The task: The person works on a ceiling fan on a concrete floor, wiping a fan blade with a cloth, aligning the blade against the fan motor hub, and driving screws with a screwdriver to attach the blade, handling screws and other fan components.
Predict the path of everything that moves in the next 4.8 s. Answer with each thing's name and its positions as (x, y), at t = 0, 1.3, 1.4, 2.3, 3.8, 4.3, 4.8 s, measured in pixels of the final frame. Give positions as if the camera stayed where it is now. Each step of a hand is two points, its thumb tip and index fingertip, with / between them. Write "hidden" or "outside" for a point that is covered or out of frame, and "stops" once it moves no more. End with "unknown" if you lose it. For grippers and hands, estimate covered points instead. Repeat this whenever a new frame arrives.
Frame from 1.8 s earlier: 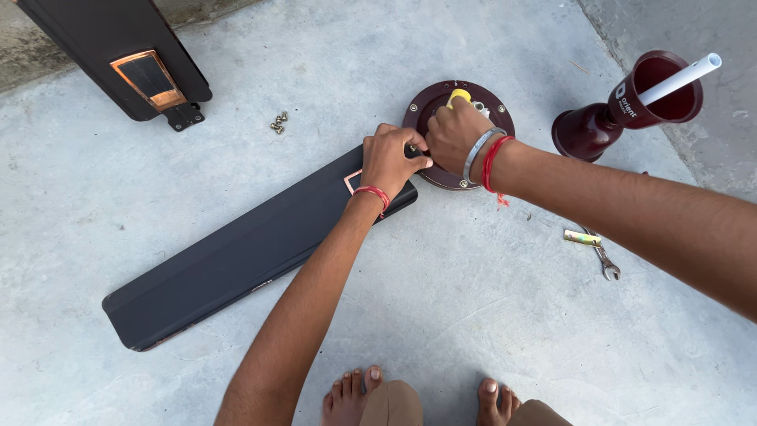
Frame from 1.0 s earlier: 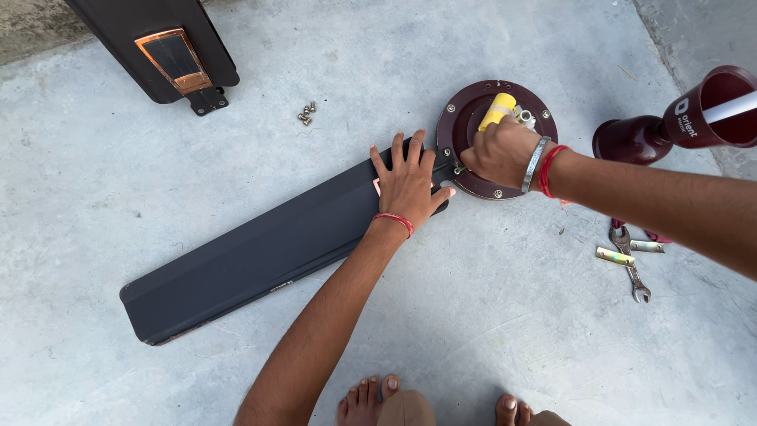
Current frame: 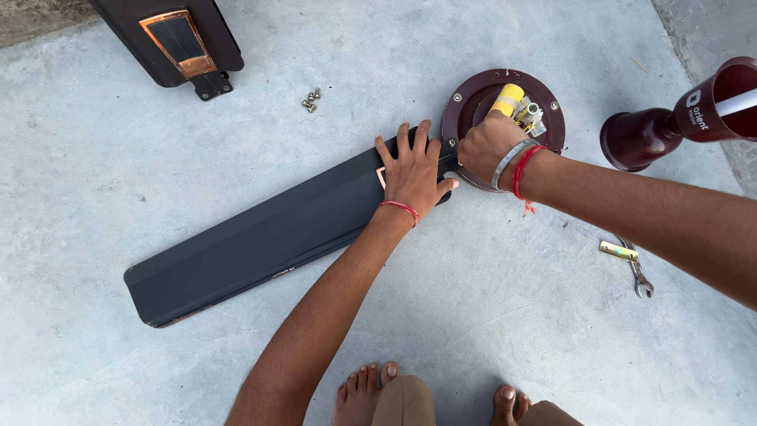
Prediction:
green-handled screwdriver: hidden (466, 134) (466, 133) hidden hidden (454, 119) (464, 115)
left hand: (456, 185)/(433, 150) (464, 181)/(439, 147) (463, 180)/(441, 143) (469, 133)/(465, 124) (471, 130)/(461, 126) (473, 135)/(457, 131) (473, 136)/(466, 130)
right hand: (489, 159)/(493, 153) (490, 133)/(491, 129) (484, 127)/(480, 119) (474, 129)/(471, 114) (476, 135)/(473, 126) (486, 120)/(482, 109) (485, 139)/(473, 126)

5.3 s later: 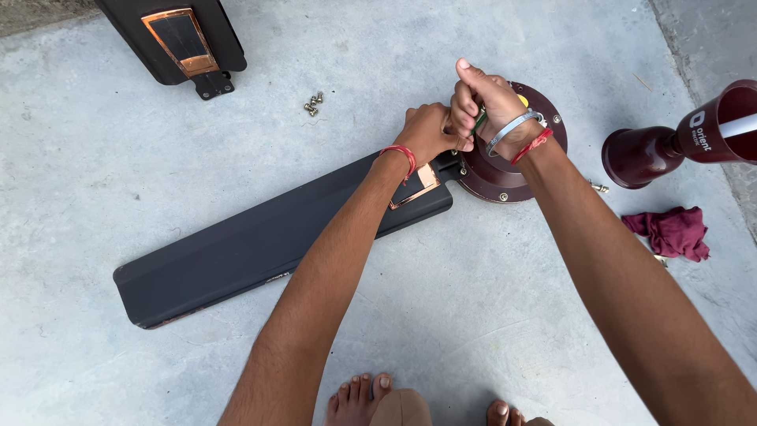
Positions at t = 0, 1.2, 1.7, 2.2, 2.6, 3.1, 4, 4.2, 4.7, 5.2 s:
green-handled screwdriver: (479, 122) (476, 119) (468, 145) (470, 138) (470, 143) (464, 150) (556, 117) (560, 128) (492, 169) (475, 170)
left hand: (474, 150)/(460, 143) (470, 155)/(460, 145) (468, 161)/(457, 156) (475, 150)/(467, 147) (474, 151)/(468, 139) (457, 159)/(448, 158) (449, 153)/(449, 144) (445, 152)/(446, 150) (452, 193)/(445, 145) (451, 184)/(445, 151)
right hand: (465, 59)/(479, 112) (470, 63)/(485, 126) (510, 94)/(493, 134) (472, 127)/(477, 122) (498, 138)/(501, 132) (492, 147)/(496, 141) (563, 131)/(562, 116) (559, 143)/(562, 125) (490, 180)/(486, 170) (483, 176)/(479, 172)

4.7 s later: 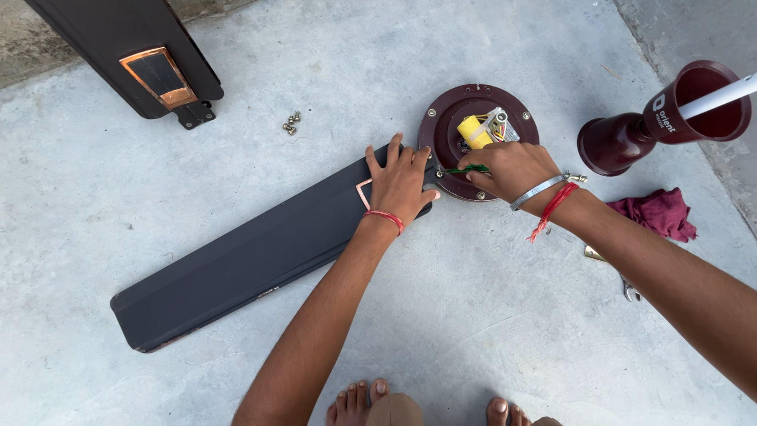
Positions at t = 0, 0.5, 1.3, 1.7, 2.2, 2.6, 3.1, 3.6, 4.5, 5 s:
green-handled screwdriver: (471, 169) (455, 172) hidden hidden hidden hidden hidden hidden (450, 164) (438, 151)
left hand: (437, 196)/(425, 151) (436, 188)/(426, 156) (435, 185)/(426, 158) (435, 182)/(425, 157) (438, 184)/(428, 154) (439, 184)/(428, 154) (439, 184)/(428, 153) (438, 184)/(428, 154) (441, 184)/(430, 151) (441, 185)/(435, 139)
right hand: (470, 181)/(466, 171) (463, 177)/(460, 173) (467, 178)/(474, 180) (462, 179)/(466, 175) (464, 174)/(472, 177) (470, 170)/(478, 171) (464, 169)/(477, 169) (469, 168)/(478, 172) (461, 160)/(464, 167) (460, 171)/(472, 165)

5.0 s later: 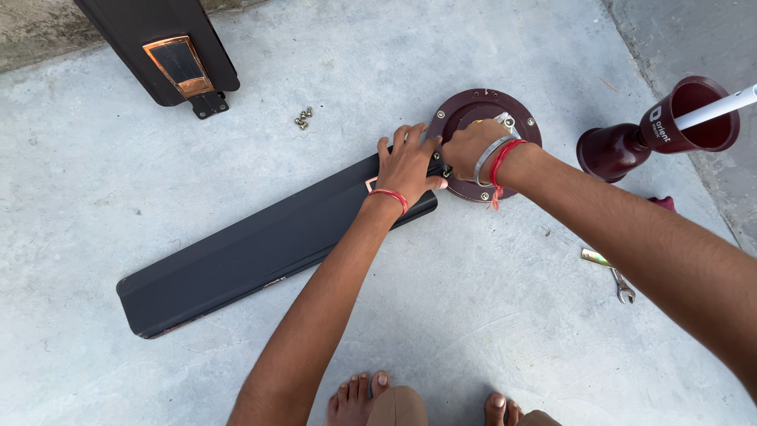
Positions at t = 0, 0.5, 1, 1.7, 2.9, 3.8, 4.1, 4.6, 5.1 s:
green-handled screwdriver: (442, 154) (453, 164) (459, 163) (458, 146) hidden (450, 160) (446, 163) (450, 157) (455, 152)
left hand: (444, 186)/(440, 142) (458, 172)/(453, 166) (455, 177)/(455, 168) (456, 168)/(449, 168) (449, 179)/(444, 179) (452, 173)/(442, 172) (453, 170)/(446, 167) (453, 169)/(451, 157) (458, 167)/(446, 155)
right hand: (463, 174)/(475, 168) (449, 173)/(463, 149) (456, 170)/(491, 174) (440, 150)/(483, 177) (470, 115)/(457, 150) (447, 149)/(460, 136) (465, 164)/(452, 146) (471, 154)/(443, 146) (458, 152)/(468, 138)

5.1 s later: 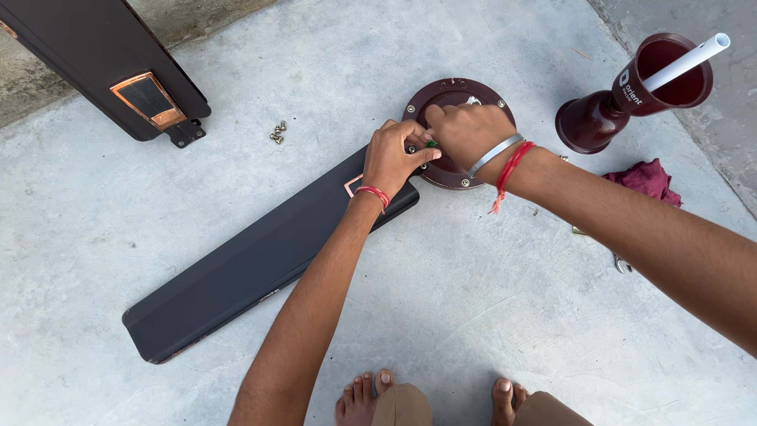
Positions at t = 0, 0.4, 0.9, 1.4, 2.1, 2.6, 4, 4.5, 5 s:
left hand: (439, 158)/(425, 147) (439, 155)/(439, 151) (442, 158)/(438, 146) (441, 157)/(430, 141) (443, 158)/(435, 141) (434, 155)/(434, 145) (423, 161)/(417, 163) stops
right hand: (435, 143)/(443, 128) (436, 151)/(425, 139) (436, 130)/(449, 122) (435, 149)/(422, 136) (434, 132)/(437, 124) (439, 129)/(445, 118) stops

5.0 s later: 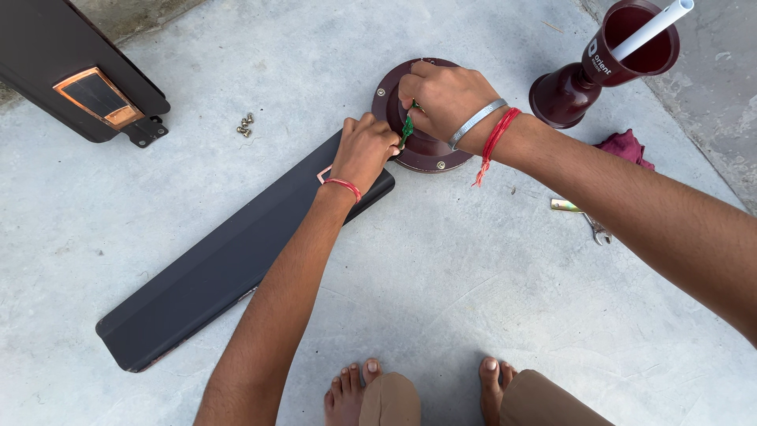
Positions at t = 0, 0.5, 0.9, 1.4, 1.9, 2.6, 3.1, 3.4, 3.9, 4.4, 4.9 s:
left hand: (398, 149)/(394, 151) (398, 150)/(402, 151) (384, 141)/(391, 129) (398, 143)/(401, 134) (401, 143)/(403, 134) (404, 149)/(403, 136) stops
right hand: (414, 111)/(416, 104) (418, 110)/(419, 103) (414, 108)/(417, 103) (410, 113)/(414, 106) (413, 115)/(417, 108) (411, 119)/(408, 112) (410, 116)/(408, 111) (405, 117)/(408, 111) (403, 121)/(418, 111) (404, 126)/(438, 126) (405, 125)/(431, 116)

